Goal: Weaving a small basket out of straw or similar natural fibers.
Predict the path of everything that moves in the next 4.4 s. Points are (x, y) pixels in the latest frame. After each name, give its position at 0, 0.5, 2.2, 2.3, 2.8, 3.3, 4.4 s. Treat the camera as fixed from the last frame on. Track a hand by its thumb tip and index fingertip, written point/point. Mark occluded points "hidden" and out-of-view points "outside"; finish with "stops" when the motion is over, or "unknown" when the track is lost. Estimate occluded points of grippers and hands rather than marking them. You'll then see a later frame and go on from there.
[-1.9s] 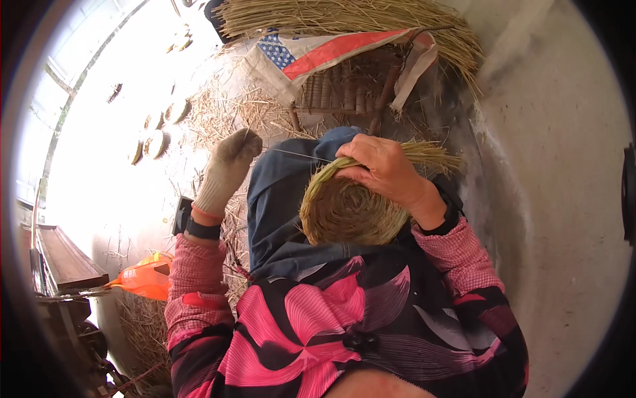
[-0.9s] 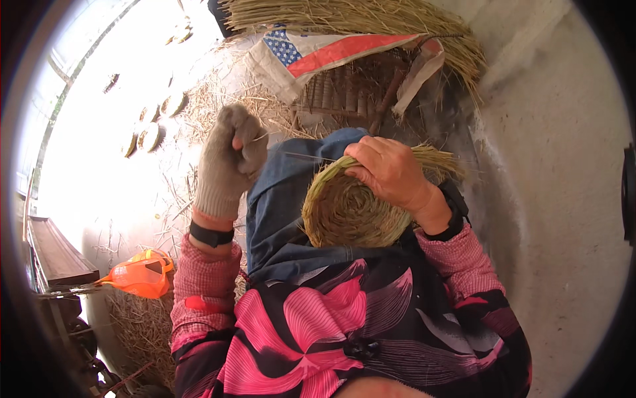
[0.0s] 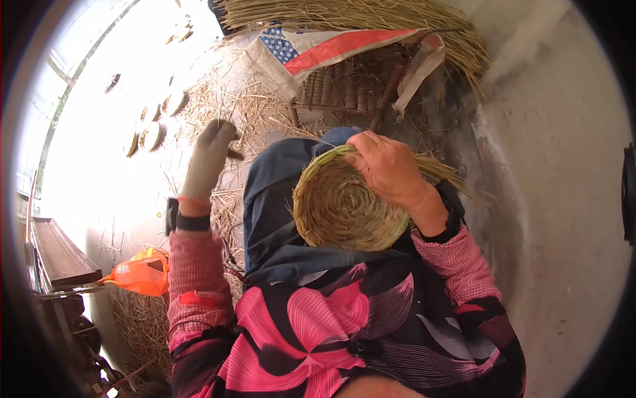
long metal needle with thread: hidden hidden hidden (308, 166) (324, 159) (321, 158) hidden
left hand: (236, 133)/(237, 133) (289, 183)/(295, 170) (287, 181)/(289, 175) (294, 178)/(300, 173) (309, 176)/(310, 170) (301, 169)/(306, 165) (278, 186)/(280, 178)
right hand: (350, 157)/(356, 147) (346, 156)/(354, 149) (345, 157)/(351, 152) (345, 158)/(351, 152) (341, 159)/(344, 152) stops

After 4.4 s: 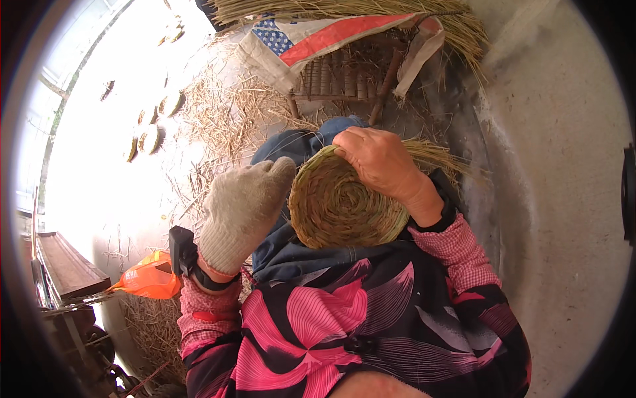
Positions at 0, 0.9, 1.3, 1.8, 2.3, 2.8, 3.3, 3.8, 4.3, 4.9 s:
long metal needle with thread: hidden (312, 165) (315, 159) (304, 162) (327, 140) (267, 123) hidden hidden hidden hidden
left hand: (279, 184)/(280, 176) (266, 177)/(270, 167) (295, 180)/(298, 176) (277, 183)/(285, 173) (310, 156)/(317, 138) (285, 146)/(288, 143) (166, 145)/(170, 134) (98, 188)/(96, 186) (265, 154)/(269, 122) (270, 123)/(269, 141)
right hand: (341, 152)/(343, 145) (348, 158)/(348, 147) (347, 163)/(348, 152) (346, 157)/(345, 150) (344, 159)/(346, 150) (343, 157)/(344, 150) (343, 163)/(351, 148) (341, 174)/(342, 160) (332, 162)/(335, 142) (348, 158)/(340, 148)

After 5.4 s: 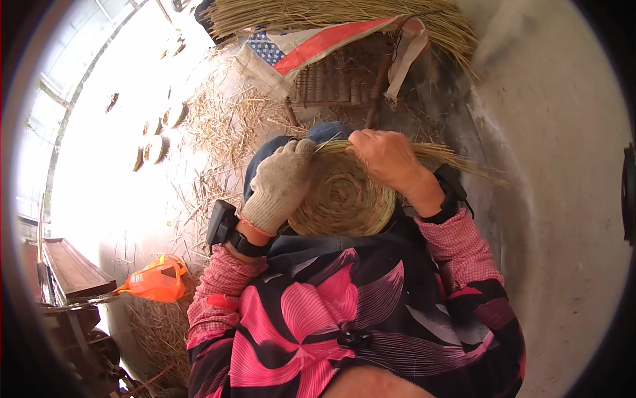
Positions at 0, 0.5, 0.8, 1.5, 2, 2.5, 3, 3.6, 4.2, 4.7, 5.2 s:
coiled straw basket in progress: (341, 190) (353, 159) (350, 161) (343, 155) (347, 142) (345, 151) (336, 159) (336, 149) (333, 154) (340, 188) (335, 188)
left hand: (319, 163)/(306, 155) (235, 136)/(237, 127) (283, 170)/(286, 162) (319, 137)/(301, 125) (319, 119)/(305, 115) (314, 124)/(301, 118) (307, 128)/(297, 118) (302, 129)/(293, 119) (299, 130)/(292, 124) (317, 160)/(312, 144) (303, 161)/(299, 142)
right hand: (352, 151)/(357, 142) (381, 121)/(391, 127) (377, 122)/(387, 127) (364, 117)/(370, 122) (364, 102)/(374, 107) (359, 107)/(368, 111) (377, 145)/(380, 139) (374, 131)/(373, 120) (365, 145)/(369, 128) (341, 162)/(337, 132) (343, 141)/(353, 137)

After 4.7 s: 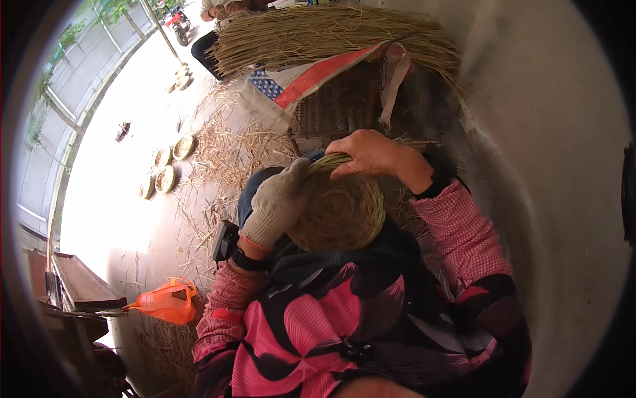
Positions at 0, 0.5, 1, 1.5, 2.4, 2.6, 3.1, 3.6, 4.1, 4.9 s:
left hand: (312, 181)/(308, 168) (302, 184)/(298, 167) (206, 200)/(208, 190) (199, 243)/(200, 237) (211, 238)/(211, 236) (217, 267)/(219, 268) (254, 297)/(256, 298) (264, 278)/(257, 277) (253, 285)/(255, 290) outside
right hand: (333, 181)/(329, 156) (335, 163)/(344, 159) (342, 161)/(350, 160) (337, 163)/(349, 162) (341, 159)/(347, 159) (337, 159)/(344, 159) (344, 151)/(353, 151) (355, 148)/(363, 149) (353, 145)/(363, 145) (340, 151)/(348, 152)

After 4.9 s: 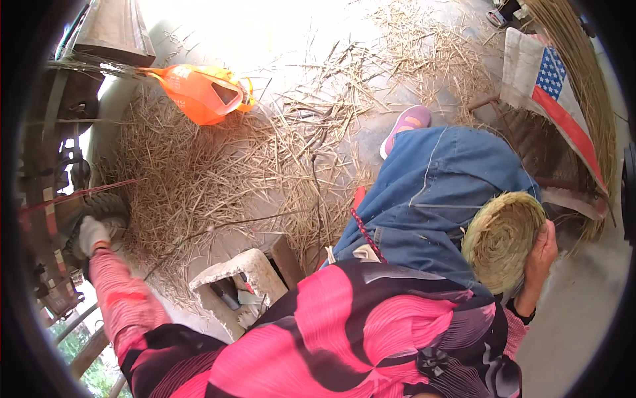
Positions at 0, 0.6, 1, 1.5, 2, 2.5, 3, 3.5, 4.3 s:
coiled straw basket in progress: (504, 241) (507, 245) (511, 249) (513, 252) (513, 253) (508, 244) stops
thin length of loose thread: hidden hidden hidden hidden hidden hidden (262, 20) (496, 23) hidden
left hand: (90, 224)/(90, 224) (253, 146)/(253, 147) (291, 142)/(285, 142) (274, 124)/(265, 119) (286, 138)/(276, 133) (197, 94)/(207, 82) (170, 1)/outside outside (291, 62)/(298, 59)
right hand: (545, 222)/(538, 218) (547, 233)/(542, 228) (551, 239)/(546, 234) (552, 238)/(545, 234) (553, 240)/(550, 233) (549, 232)/(544, 226) (576, 219)/(579, 202) (489, 56)/(464, 48) unknown

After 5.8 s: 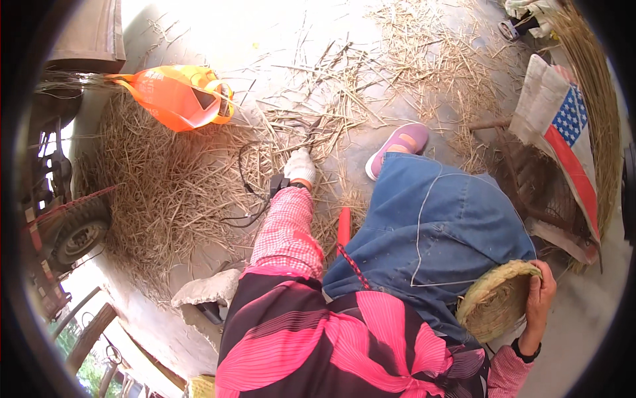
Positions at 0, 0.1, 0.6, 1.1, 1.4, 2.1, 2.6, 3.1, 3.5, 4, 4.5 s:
coiled straw basket in progress: (497, 300) (498, 301) (498, 300) (497, 304) (497, 304) (497, 304) (497, 304) (497, 303) (504, 313) (508, 316) (510, 316)
large iron scissors: (305, 135) (305, 135) (307, 103) (583, 128) hidden hidden (606, 240) (559, 332) (564, 338) (567, 339) (566, 332)
left hand: (306, 156)/(303, 154) (303, 156)/(300, 155) (278, 120)/(280, 124) (280, 66)/(304, 94) (587, 101)/(558, 124) (580, 207)/(601, 151) (590, 244)/(595, 197) (528, 260)/(554, 249) (526, 269)/(548, 257) (524, 273)/(540, 255) (527, 263)/(540, 251)
right hand: (533, 274)/(531, 265) (534, 275)/(531, 267) (533, 271)/(532, 260) (561, 276)/(574, 254) (596, 233)/(584, 205) (605, 263)/(584, 258) (532, 285)/(557, 259) (526, 277)/(531, 263) (534, 278)/(540, 279) (541, 278)/(543, 279) (544, 275)/(545, 275)

